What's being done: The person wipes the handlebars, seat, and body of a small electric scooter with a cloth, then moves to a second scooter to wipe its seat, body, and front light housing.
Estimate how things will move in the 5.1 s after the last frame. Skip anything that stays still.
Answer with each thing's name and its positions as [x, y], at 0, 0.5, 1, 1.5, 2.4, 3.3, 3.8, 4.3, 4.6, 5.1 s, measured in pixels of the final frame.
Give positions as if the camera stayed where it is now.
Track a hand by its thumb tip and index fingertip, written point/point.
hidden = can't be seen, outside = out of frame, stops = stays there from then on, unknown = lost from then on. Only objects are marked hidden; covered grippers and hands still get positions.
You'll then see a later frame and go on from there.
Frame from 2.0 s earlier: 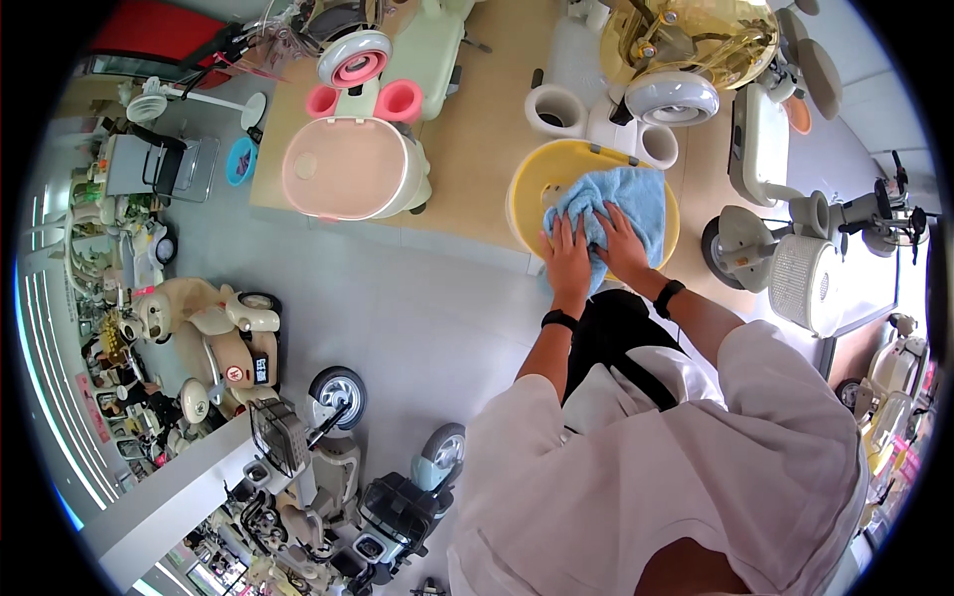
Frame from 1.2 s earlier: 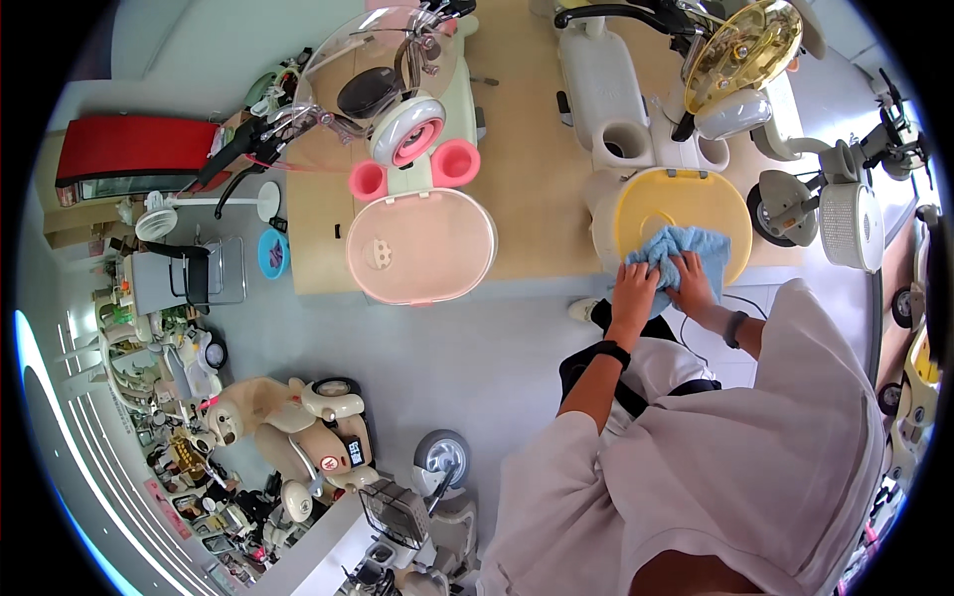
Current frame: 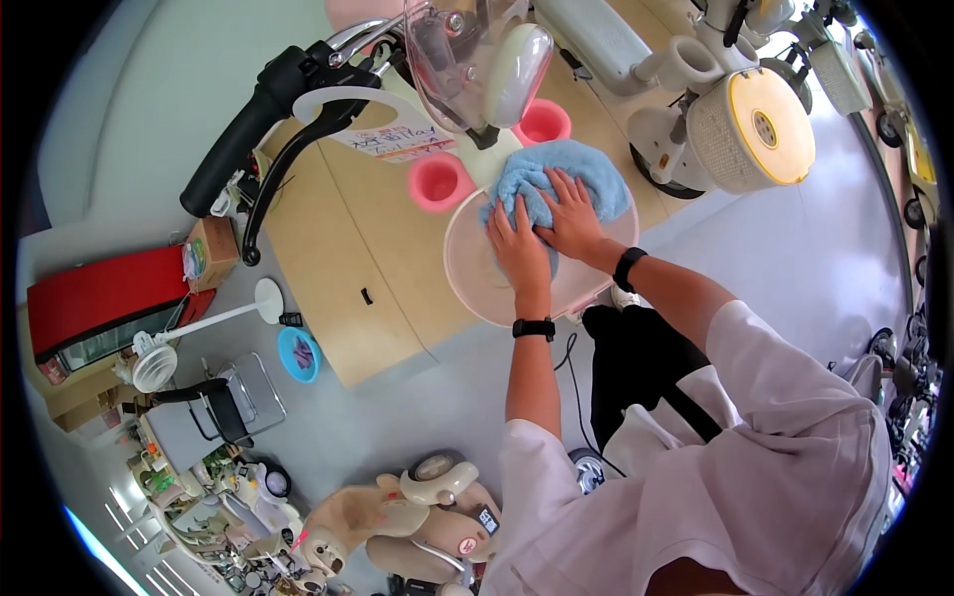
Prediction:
light blue cloth: [552, 185] [566, 247] [548, 241] [334, 293] [256, 190] [331, 36] [486, 64] [370, 72] [373, 9] outside
left hand: [533, 225]/[523, 196] [547, 310]/[534, 289] [518, 281]/[518, 251] [338, 340]/[316, 347] [241, 239]/[241, 177] [315, 65]/[333, 26] [457, 68]/[489, 47] [368, 67]/[389, 61] [347, 20]/[362, 3] outside
right hand: [538, 229]/[533, 185] [557, 315]/[545, 272] [539, 283]/[542, 245] [370, 342]/[347, 292] [228, 253]/[227, 184] [325, 72]/[321, 15] [461, 72]/[494, 43] [367, 81]/[395, 68] [345, 30]/[365, 2] [393, 15]/outside

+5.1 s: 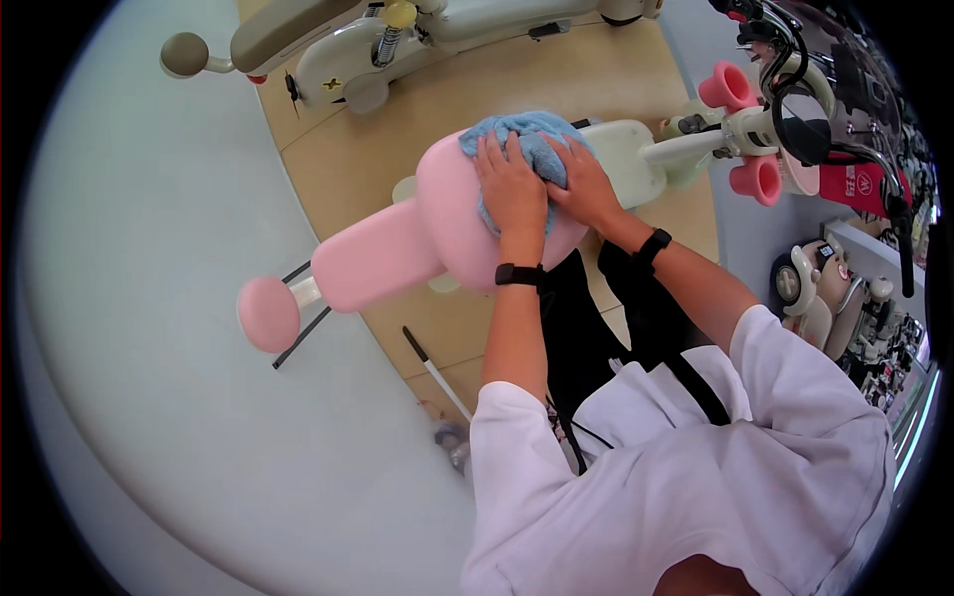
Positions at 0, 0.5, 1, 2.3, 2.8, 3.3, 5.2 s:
light blue cloth: [528, 149] [498, 202] [508, 135] [489, 165] [558, 248] [620, 187] [617, 155]
left hand: [519, 163]/[510, 132] [462, 260]/[436, 237] [510, 131]/[494, 115] [449, 190]/[427, 169] [555, 281]/[537, 271] [601, 199]/[615, 180] [600, 162]/[597, 141]
right hand: [542, 188]/[540, 139] [485, 270]/[454, 230] [528, 145]/[525, 113] [480, 200]/[460, 151] [564, 293]/[564, 258] [624, 206]/[626, 178] [608, 169]/[615, 147]

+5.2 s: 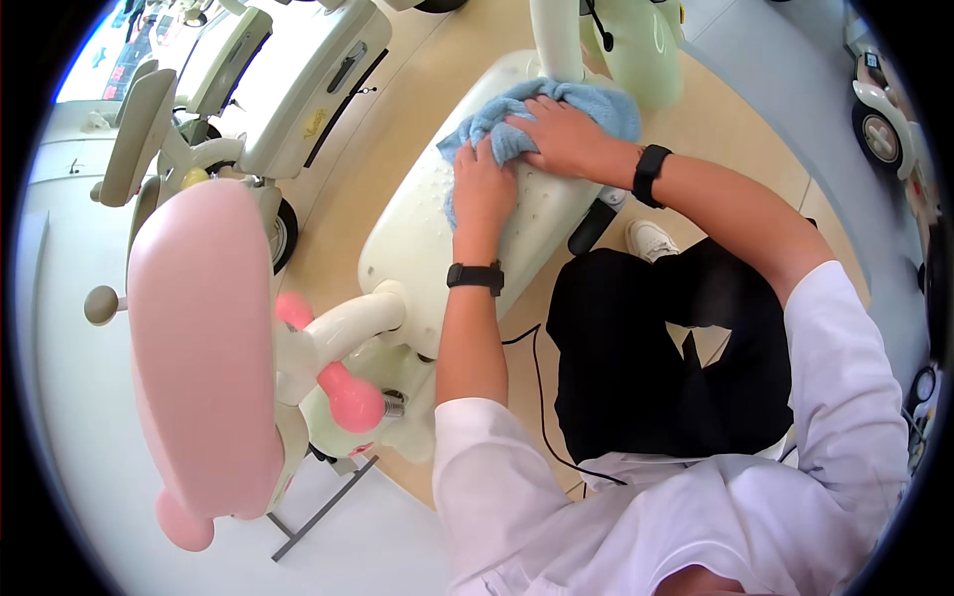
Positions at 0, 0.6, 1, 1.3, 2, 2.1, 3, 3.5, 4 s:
light blue cloth: [517, 127] [470, 245] [556, 133] [550, 147] [427, 217] [428, 200] [471, 122] [422, 215] [536, 153]
left hand: [503, 159]/[473, 135] [482, 294]/[446, 278] [570, 167]/[540, 146] [562, 179]/[534, 161] [434, 263]/[404, 257] [438, 243]/[404, 236] [471, 150]/[449, 139] [433, 270]/[403, 259] [550, 198]/[526, 173]
right hand: [522, 159]/[503, 119] [494, 284]/[454, 254] [582, 167]/[556, 127] [567, 170]/[544, 131] [437, 255]/[406, 232] [439, 236]/[411, 211] [476, 143]/[463, 112] [437, 254]/[406, 230] [577, 189]/[539, 152]

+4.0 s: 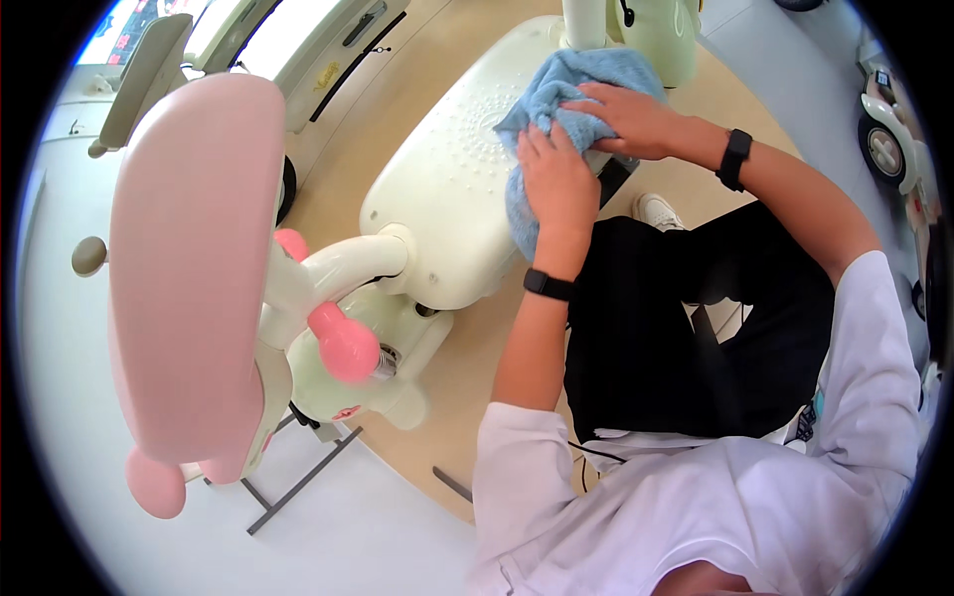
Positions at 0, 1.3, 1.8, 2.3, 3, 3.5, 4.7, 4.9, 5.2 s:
light blue cloth: [563, 107] [572, 91] [507, 160] [352, 266] [365, 248] [395, 245] [449, 185] [474, 151] [548, 133]
left hand: [573, 152]/[552, 125] [594, 116]/[571, 89] [517, 206]/[486, 184] [361, 298]/[323, 271] [389, 279]/[365, 247] [435, 288]/[406, 256] [473, 262]/[447, 229] [497, 207]/[474, 170] [564, 185]/[558, 139]
right hand: [600, 147]/[566, 107] [613, 114]/[590, 74] [530, 190]/[493, 155] [376, 285]/[325, 245] [409, 256]/[370, 237] [452, 250]/[403, 239] [480, 245]/[451, 216] [511, 185]/[488, 157] [595, 163]/[569, 129]

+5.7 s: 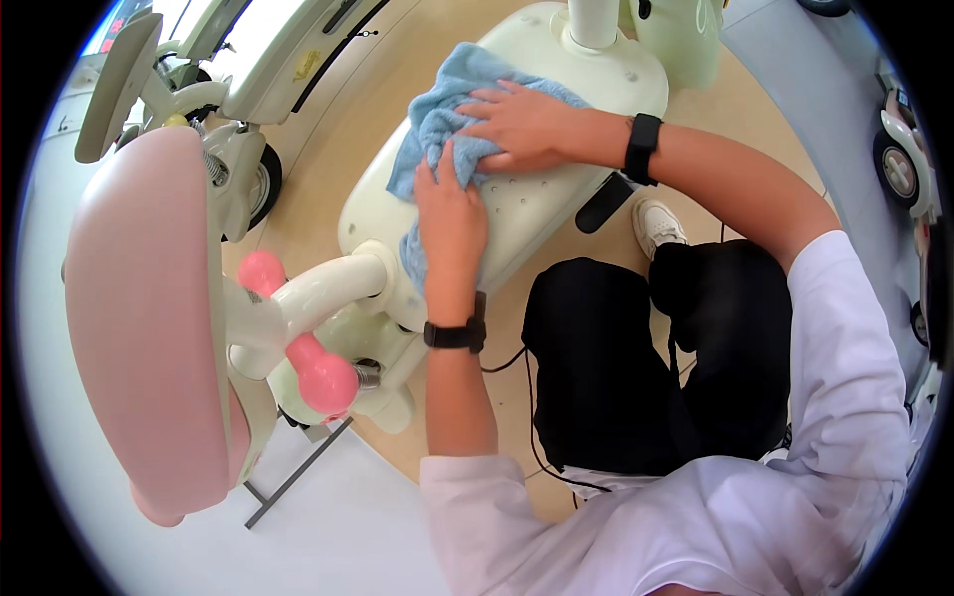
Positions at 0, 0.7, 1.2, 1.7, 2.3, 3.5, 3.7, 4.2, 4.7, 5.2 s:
light blue cloth: [455, 131] [451, 164] [518, 149] [453, 140] [471, 190] [375, 259] [151, 509] [96, 390] [117, 405] [153, 337]
left hand: [470, 183]/[449, 142] [457, 238]/[437, 198] [518, 208]/[508, 164] [462, 190]/[446, 152] [479, 259]/[463, 215] [404, 321]/[370, 280] [212, 529]/[168, 584] [119, 435]/[91, 396] [144, 460]/[97, 407] [154, 415]/[97, 338]
right hand: [486, 169]/[464, 136] [480, 214]/[450, 182] [551, 184]/[526, 143] [483, 177]/[461, 139] [507, 229]/[474, 191] [464, 250]/[362, 222] unknown

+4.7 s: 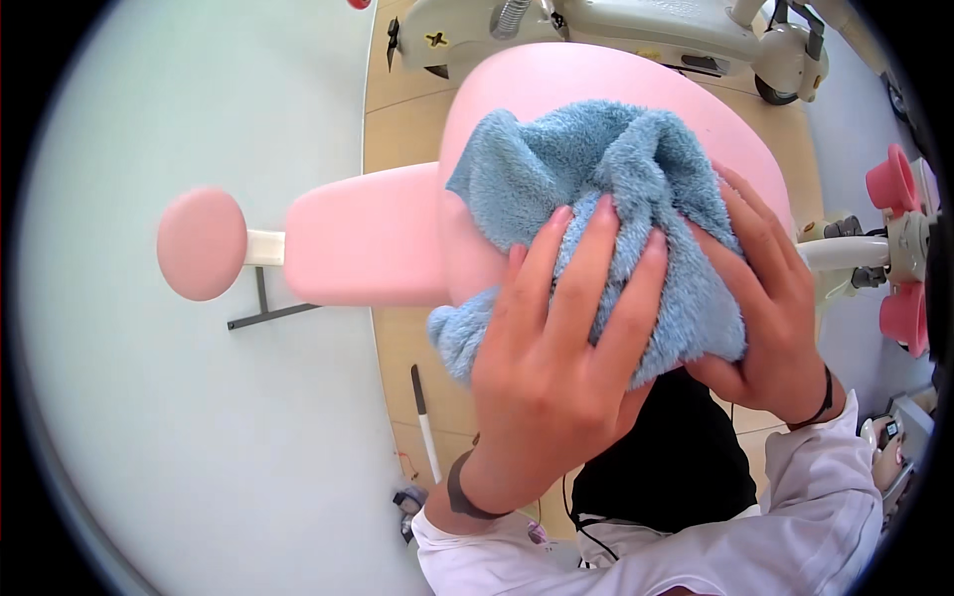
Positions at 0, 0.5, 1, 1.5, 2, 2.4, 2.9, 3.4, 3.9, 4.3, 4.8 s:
light blue cloth: [611, 231] [679, 238] [606, 144] [519, 216] [512, 199] [604, 136] [584, 281] [356, 243] [340, 248] [339, 249] [334, 266]
left hand: [635, 321]/[646, 231] [726, 327]/[719, 225] [647, 181]/[614, 102] [507, 265]/[486, 180] [498, 248]/[474, 184] [651, 208]/[629, 104] [551, 345]/[582, 272] [313, 287]/[298, 241] [297, 311]/[289, 304] [302, 317]/[297, 312] [308, 323]/[307, 319]
right hand: [684, 335]/[679, 225] [753, 313]/[750, 229] [690, 196]/[684, 120] [541, 286]/[543, 173] [538, 264]/[509, 159] [692, 203]/[674, 107] [619, 372]/[649, 287] [344, 291]/[333, 240] [304, 296]/[303, 282] [301, 287]/[303, 279] [308, 320]/[303, 307]

